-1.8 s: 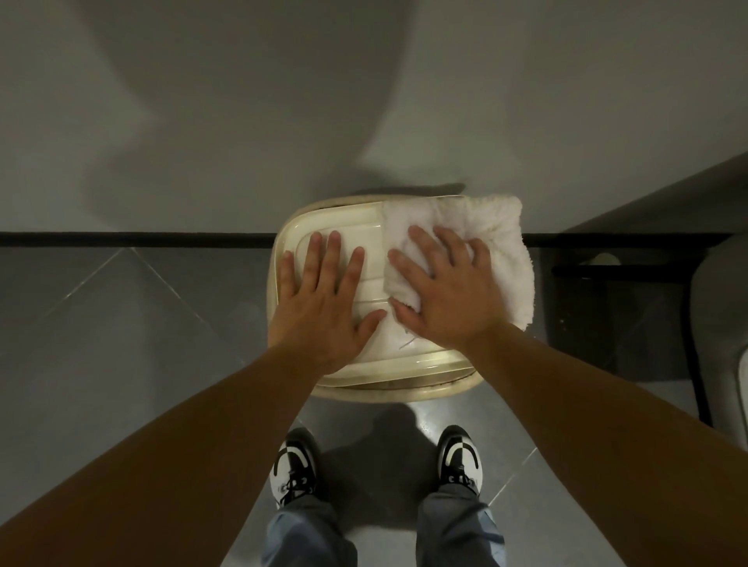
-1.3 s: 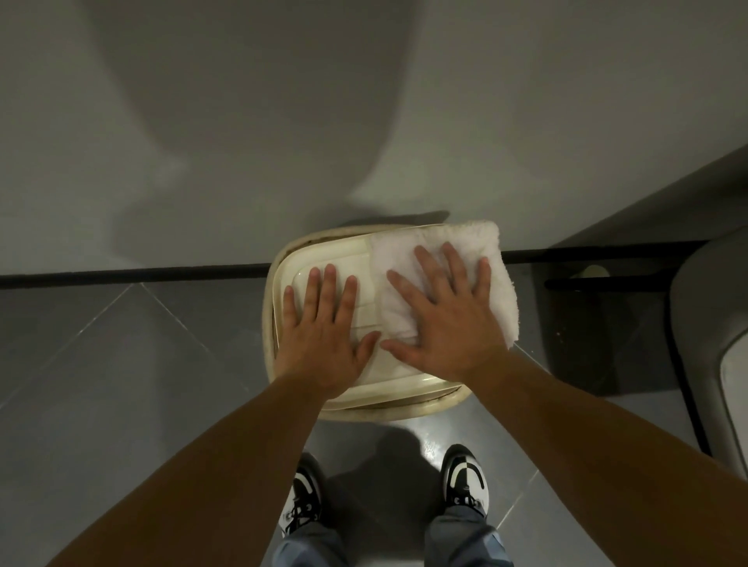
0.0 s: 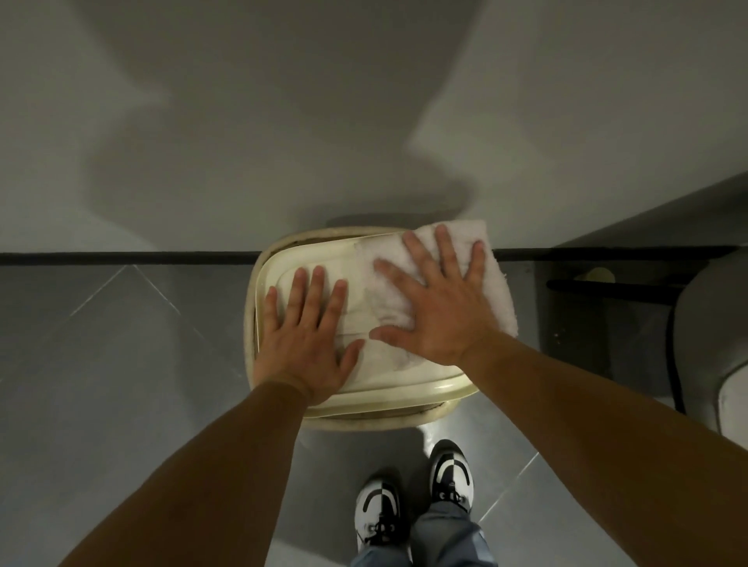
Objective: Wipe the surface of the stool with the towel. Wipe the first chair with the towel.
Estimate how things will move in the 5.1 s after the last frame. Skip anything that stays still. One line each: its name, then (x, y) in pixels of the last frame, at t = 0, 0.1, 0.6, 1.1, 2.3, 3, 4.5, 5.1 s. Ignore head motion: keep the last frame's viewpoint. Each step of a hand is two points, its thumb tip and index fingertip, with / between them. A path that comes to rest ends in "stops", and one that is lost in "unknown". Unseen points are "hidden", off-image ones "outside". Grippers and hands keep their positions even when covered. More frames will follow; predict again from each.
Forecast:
white towel: (435, 292) (436, 291) (439, 299) (527, 335) outside outside outside outside
left hand: (358, 337)/(335, 280) (358, 337)/(335, 282) (359, 340)/(338, 283) (371, 331)/(341, 266) outside outside outside outside
right hand: (372, 326)/(382, 254) (367, 315)/(383, 243) (377, 323)/(387, 275) (468, 353)/(472, 316) outside outside outside outside

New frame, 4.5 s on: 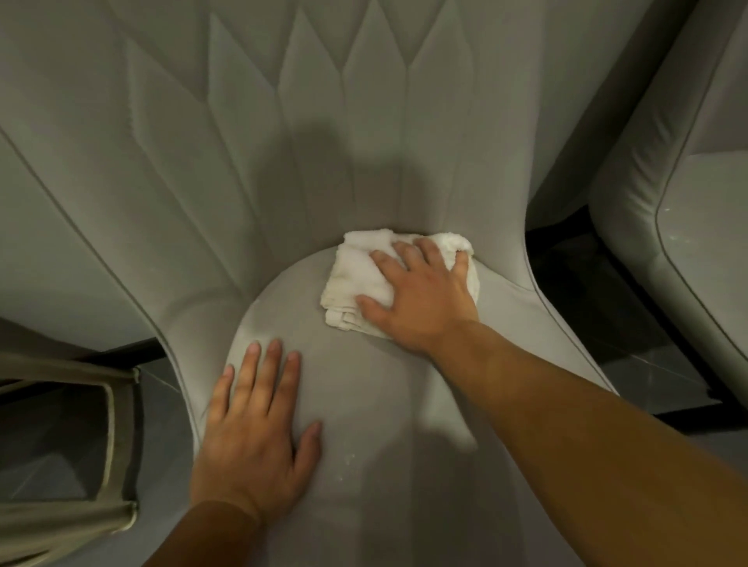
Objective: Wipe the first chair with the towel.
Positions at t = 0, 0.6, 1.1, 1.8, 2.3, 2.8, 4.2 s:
white towel: (397, 283) (422, 359) (380, 323) (386, 490) (364, 401) (285, 485) (304, 299)
left hand: (315, 421)/(293, 356) (315, 420)/(291, 359) (305, 410)/(286, 347) (243, 390)/(184, 347) (209, 296)/(83, 258) (193, 285)/(105, 269) (190, 287)/(118, 272)
right hand: (360, 294)/(374, 249) (377, 392)/(389, 314) (346, 356)/(351, 296) (321, 549)/(340, 420) (301, 439)/(328, 341) outside/(232, 438) (253, 329)/(271, 260)

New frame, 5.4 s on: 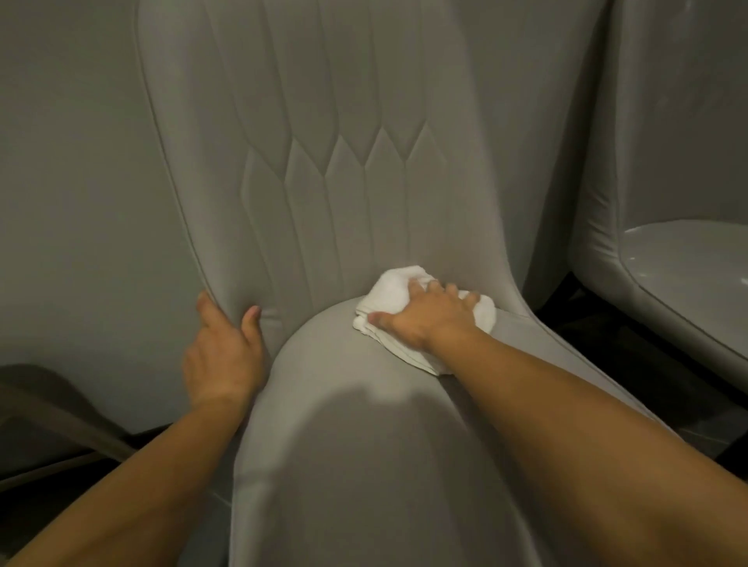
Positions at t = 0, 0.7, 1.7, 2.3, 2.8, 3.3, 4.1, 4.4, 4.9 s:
white towel: (421, 318) (526, 377) (450, 515) (565, 478) (410, 502) (424, 443) (372, 350) (263, 222) (242, 246)
left hand: (248, 306)/(199, 300) (253, 306)/(191, 302) (262, 343)/(219, 342) (258, 341)/(224, 355) (256, 339)/(229, 358) (264, 344)/(239, 353) (265, 334)/(238, 345) (261, 337)/(245, 344) (201, 321)/(202, 287)
right hand: (366, 314)/(412, 284) (494, 384)/(501, 336) outside/(395, 454) (502, 482)/(527, 412) (324, 534)/(366, 438) (357, 449)/(399, 389) (345, 316)/(351, 332) (249, 217)/(287, 195) (216, 271)/(243, 202)

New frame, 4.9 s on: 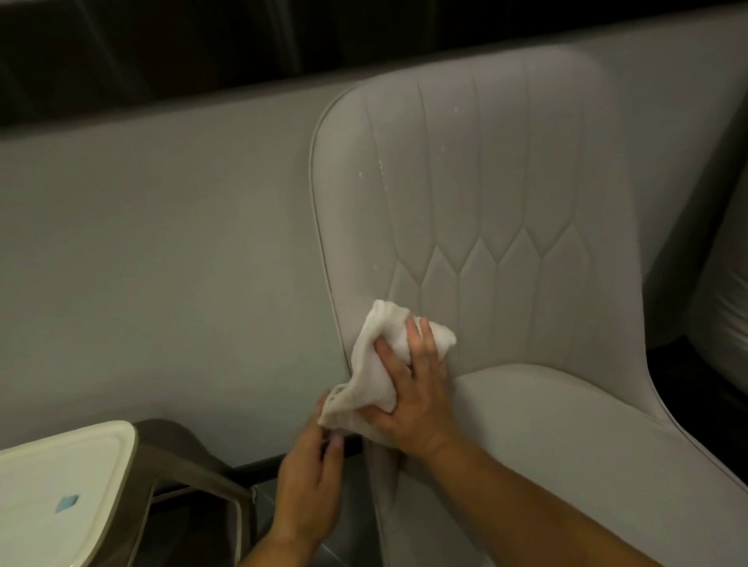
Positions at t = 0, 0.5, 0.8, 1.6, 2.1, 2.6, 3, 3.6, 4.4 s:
white towel: (380, 368) (377, 197) (407, 210) (575, 105) (435, 203) (558, 199) (430, 320) (534, 335) (521, 355)
left hand: (336, 432)/(335, 397) (315, 293)/(273, 259) (405, 328)/(330, 273) (390, 293)/(318, 272) (373, 294)/(315, 275) (366, 295)/(315, 278) (359, 298)/(317, 276) (356, 298)/(313, 279) (350, 299)/(306, 282)
right hand: (354, 391)/(381, 325) (334, 240)/(353, 161) (382, 248)/(370, 176) (541, 126)/(567, 58) (393, 245)/(399, 182) (516, 227)/(540, 178) (403, 348)/(414, 307) (519, 371)/(515, 325) (514, 384)/(502, 343)

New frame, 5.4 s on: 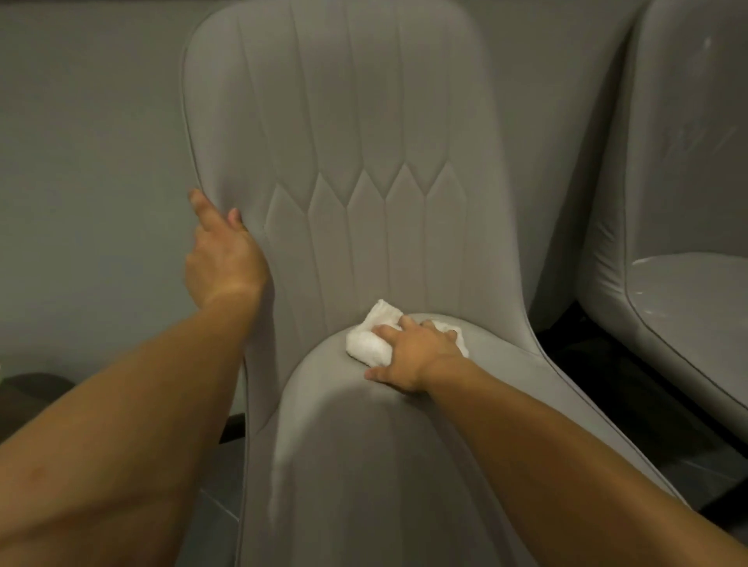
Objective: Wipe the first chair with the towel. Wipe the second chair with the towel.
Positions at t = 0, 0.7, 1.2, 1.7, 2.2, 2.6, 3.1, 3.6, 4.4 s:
white towel: (400, 337) (498, 285) outside outside outside outside (690, 266) (687, 268) (704, 299)
left hand: (228, 212)/(186, 193) (202, 345)/(223, 310) unknown
right hand: (365, 373)/(376, 331) (510, 314)/(490, 267) unknown

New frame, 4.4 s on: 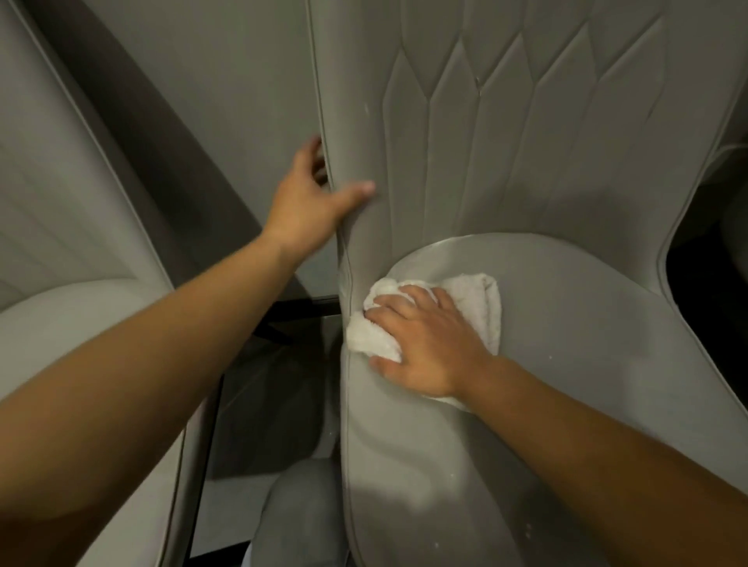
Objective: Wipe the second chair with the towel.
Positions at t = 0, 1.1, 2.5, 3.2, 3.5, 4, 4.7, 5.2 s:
white towel: (427, 331) (490, 472) (427, 478) (538, 411) (498, 372) (468, 283) (475, 261) (529, 259)
left hand: (373, 187)/(332, 152) (375, 125)/(327, 114) (371, 124)/(318, 108) (373, 118)/(325, 113) (369, 123)/(313, 115) (370, 121)/(320, 125) (387, 266)/(351, 261) (382, 282)/(352, 293)
right hand: (372, 359)/(365, 314) (437, 546)/(423, 457) (357, 543)/(372, 453) (452, 433)/(486, 375) (440, 392)/(452, 334) (411, 274)/(437, 249) (436, 268)/(440, 238) (484, 260)/(513, 229)

